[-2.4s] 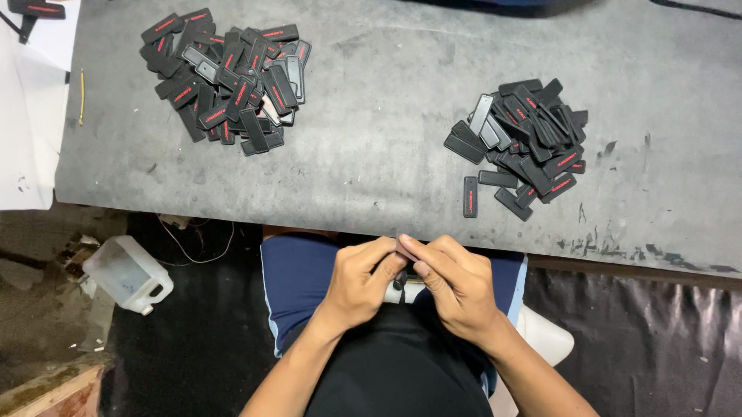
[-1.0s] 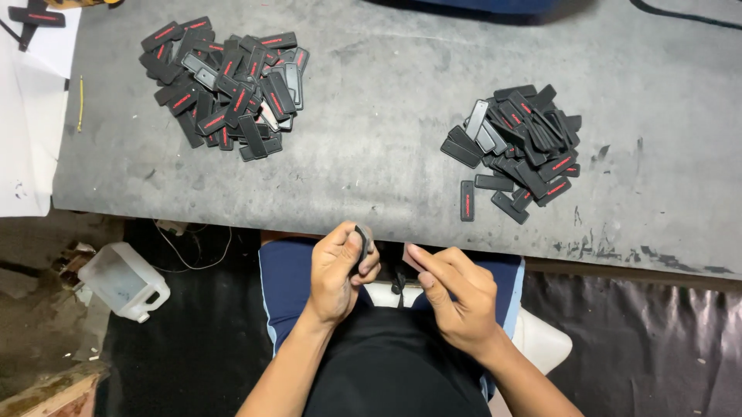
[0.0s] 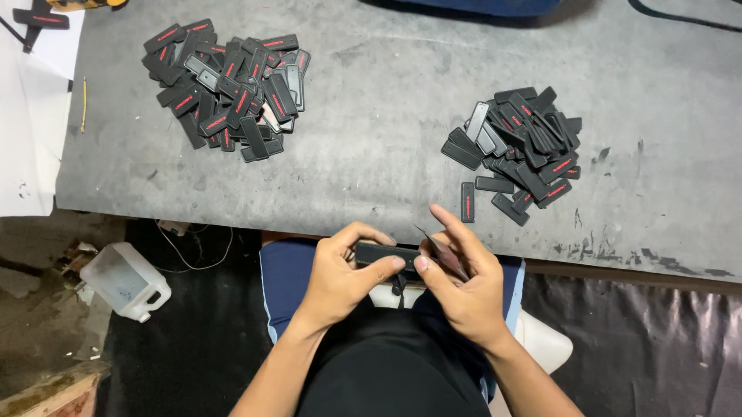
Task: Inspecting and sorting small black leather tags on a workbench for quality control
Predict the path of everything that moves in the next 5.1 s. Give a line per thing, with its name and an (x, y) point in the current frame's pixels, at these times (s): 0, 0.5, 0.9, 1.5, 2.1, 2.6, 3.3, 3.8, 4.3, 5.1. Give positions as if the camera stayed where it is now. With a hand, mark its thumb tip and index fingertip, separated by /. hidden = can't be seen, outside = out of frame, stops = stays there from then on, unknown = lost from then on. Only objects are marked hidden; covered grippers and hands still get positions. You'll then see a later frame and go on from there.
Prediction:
black leather tag: (386, 255) (368, 240) (383, 248) (380, 253) (383, 255) (382, 256) (376, 269) stops
small sandpaper strip: (442, 253) (384, 277) (374, 274) (373, 280) (377, 284) (378, 275) (392, 250) (390, 253) (387, 262) (392, 251)
left hand: (401, 263)/(391, 245) (356, 216)/(372, 257) (376, 223)/(377, 265) (379, 225)/(376, 265) (383, 227)/(372, 266) (381, 232)/(375, 268) (384, 226)/(380, 264) (385, 229)/(379, 266) (382, 231)/(400, 278) (384, 234)/(379, 272)
right hand: (421, 259)/(436, 211) (383, 294)/(374, 271) (381, 288)/(371, 264) (380, 300)/(368, 278) (380, 301)/(367, 282) (388, 284)/(375, 261) (401, 262)/(391, 239) (401, 269)/(391, 248) (399, 272)/(384, 248) (401, 266)/(391, 241)

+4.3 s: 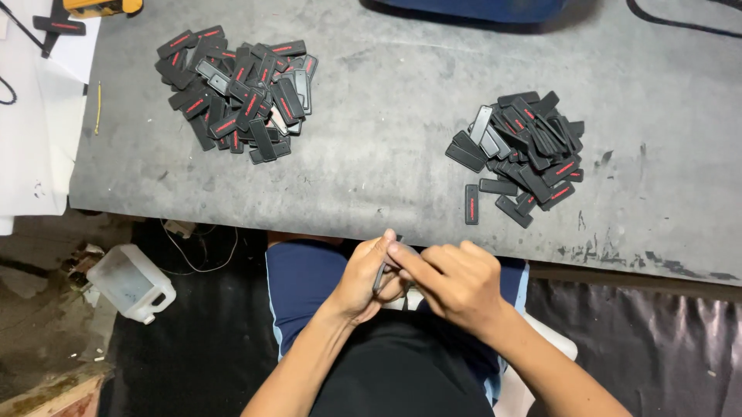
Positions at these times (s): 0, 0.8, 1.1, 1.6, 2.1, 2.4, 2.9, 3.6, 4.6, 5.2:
black leather tag: (383, 266) (383, 270) (391, 261) (382, 269) (390, 260) (393, 256) (390, 253) (388, 254) (386, 248) (392, 271)
small sandpaper strip: (395, 259) (401, 249) (385, 277) (404, 242) (384, 285) (387, 284) (387, 265) (388, 264) (418, 255) (428, 225)
left hand: (390, 230)/(407, 277) (391, 233)/(387, 271) (393, 236)/(388, 275) (388, 232)/(380, 273) (391, 232)/(381, 267) (394, 229)/(386, 263) (389, 226)/(393, 263) (392, 226)/(383, 261) (378, 216)/(381, 252) (386, 237)/(397, 279)
right hand: (407, 270)/(392, 246) (409, 265)/(400, 240) (390, 292)/(381, 271) (412, 250)/(398, 230) (388, 299)/(377, 282) (399, 298)/(380, 278) (401, 275)/(383, 256) (401, 282)/(384, 261) (393, 278)/(418, 211) (402, 245)/(430, 186)

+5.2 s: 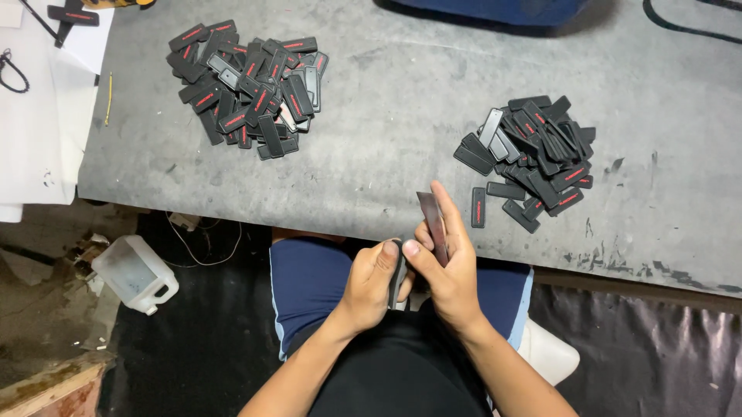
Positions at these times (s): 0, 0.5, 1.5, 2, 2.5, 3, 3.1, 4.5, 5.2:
black leather tag: (397, 272) (395, 260) (401, 261) (399, 262) (400, 259) (379, 253) (384, 257) (392, 259) (370, 253)
small sandpaper strip: (434, 227) (425, 264) (410, 255) (409, 255) (409, 255) (457, 266) (445, 258) (439, 270) (390, 290)
left hand: (391, 239)/(402, 281) (401, 261)/(410, 262) (407, 253)/(413, 263) (410, 256)/(406, 277) (410, 255)/(403, 276) (373, 250)/(386, 266) (378, 255)/(392, 270) (406, 266)/(400, 260) (354, 222)/(375, 259)
right hand: (408, 247)/(437, 188) (441, 284)/(429, 254) (425, 269)/(412, 244) (426, 270)/(411, 243) (423, 269)/(410, 243) (442, 281)/(456, 231) (429, 276)/(444, 216) (436, 284)/(440, 256) (393, 306)/(385, 284)

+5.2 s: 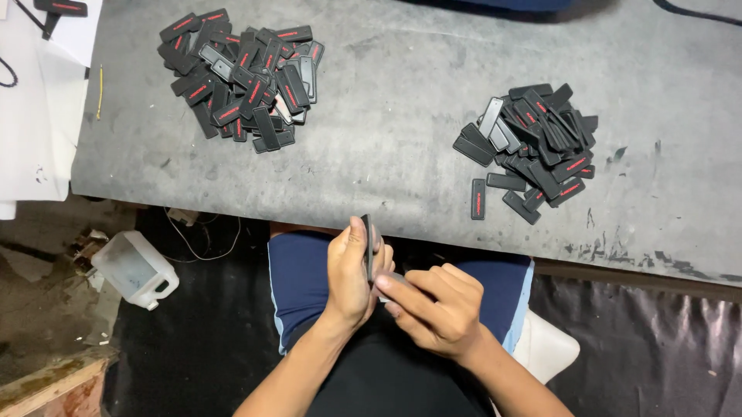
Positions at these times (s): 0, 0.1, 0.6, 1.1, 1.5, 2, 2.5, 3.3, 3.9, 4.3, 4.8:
black leather tag: (369, 248) (374, 249) (387, 263) (401, 247) (412, 250) (372, 187) (279, 102) stops
small sandpaper strip: (390, 286) (388, 284) (401, 241) (436, 234) (458, 230) (452, 202) (489, 198) (446, 227) (412, 223) (392, 266) (392, 261)
black leather tag with red lettering: (478, 199) (478, 199) (478, 199) (478, 199) (478, 199) (478, 199) (478, 199) (401, 218) (399, 249) (400, 236) (403, 232)
left hand: (352, 217)/(374, 254) (360, 220)/(378, 260) (379, 222)/(388, 261) (398, 236)/(394, 265) (423, 251)/(418, 257) (361, 204)/(356, 213) (287, 129)/(271, 117) (394, 180)/(407, 215) (406, 204)/(409, 235) (403, 204)/(403, 237) (405, 201)/(410, 230)
right hand: (392, 303)/(384, 280) (391, 297)/(378, 282) (411, 257)/(399, 230) (414, 241)/(435, 191) (432, 236)/(461, 192) (434, 207)/(453, 179) (473, 207)/(503, 176) (442, 228)/(441, 200) (422, 239)/(413, 213) (407, 284)/(384, 262) (411, 284)/(390, 257)

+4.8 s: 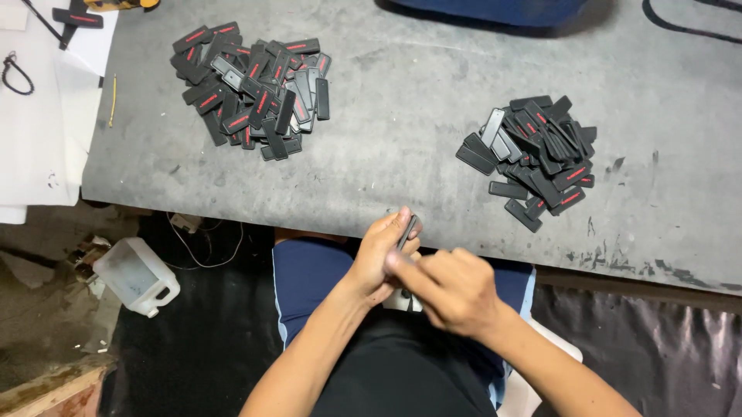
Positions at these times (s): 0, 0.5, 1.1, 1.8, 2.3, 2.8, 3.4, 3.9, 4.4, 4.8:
small sandpaper strip: (395, 264) (398, 262) (401, 268) (415, 237) (417, 239) (406, 258) (416, 238) (410, 242) (408, 250) (395, 279)
black leather tag with red lettering: (405, 236) (402, 235) (406, 244) (400, 263) (400, 267) (402, 264) (401, 264) (397, 263) (401, 252) (404, 250)
left hand: (407, 207)/(412, 235) (405, 205)/(410, 233) (412, 209)/(416, 240) (413, 216)/(412, 244) (414, 219)/(413, 250) (417, 220)/(416, 251) (416, 216)/(414, 246) stops
right hand: (414, 287)/(393, 260) (410, 288)/(391, 260) (412, 287)/(394, 263) (424, 255)/(419, 229) (434, 255)/(422, 230) (429, 274)/(409, 249) (429, 254)/(420, 229) (427, 264)/(410, 233) (428, 269)/(406, 243) (419, 291)/(394, 268)

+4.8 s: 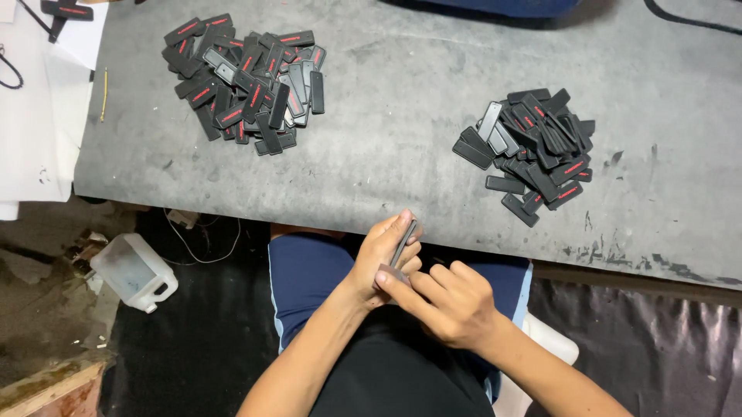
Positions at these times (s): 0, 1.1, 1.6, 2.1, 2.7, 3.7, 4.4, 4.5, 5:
small sandpaper strip: (391, 276) (426, 252) (418, 250) (419, 250) (422, 249) (420, 251) (416, 248) (417, 251) (423, 250)
black leather tag with red lettering: (401, 246) (402, 242) (400, 243) (400, 243) (402, 241) (402, 243) (398, 237) (399, 238) (388, 223)
left hand: (411, 209)/(413, 241) (415, 244)/(417, 253) (412, 242)/(418, 248) (409, 241)/(414, 245) (410, 240)/(412, 246) (413, 242)/(414, 247) (408, 238)/(412, 243) (409, 242)/(413, 247) (387, 221)/(394, 235)
right hand: (415, 288)/(389, 264) (439, 268)/(430, 241) (433, 264)/(419, 240) (433, 266)/(420, 238) (437, 266)/(423, 237) (438, 263)/(422, 240) (431, 260)/(420, 237) (431, 263)/(422, 240) (435, 265)/(431, 237)

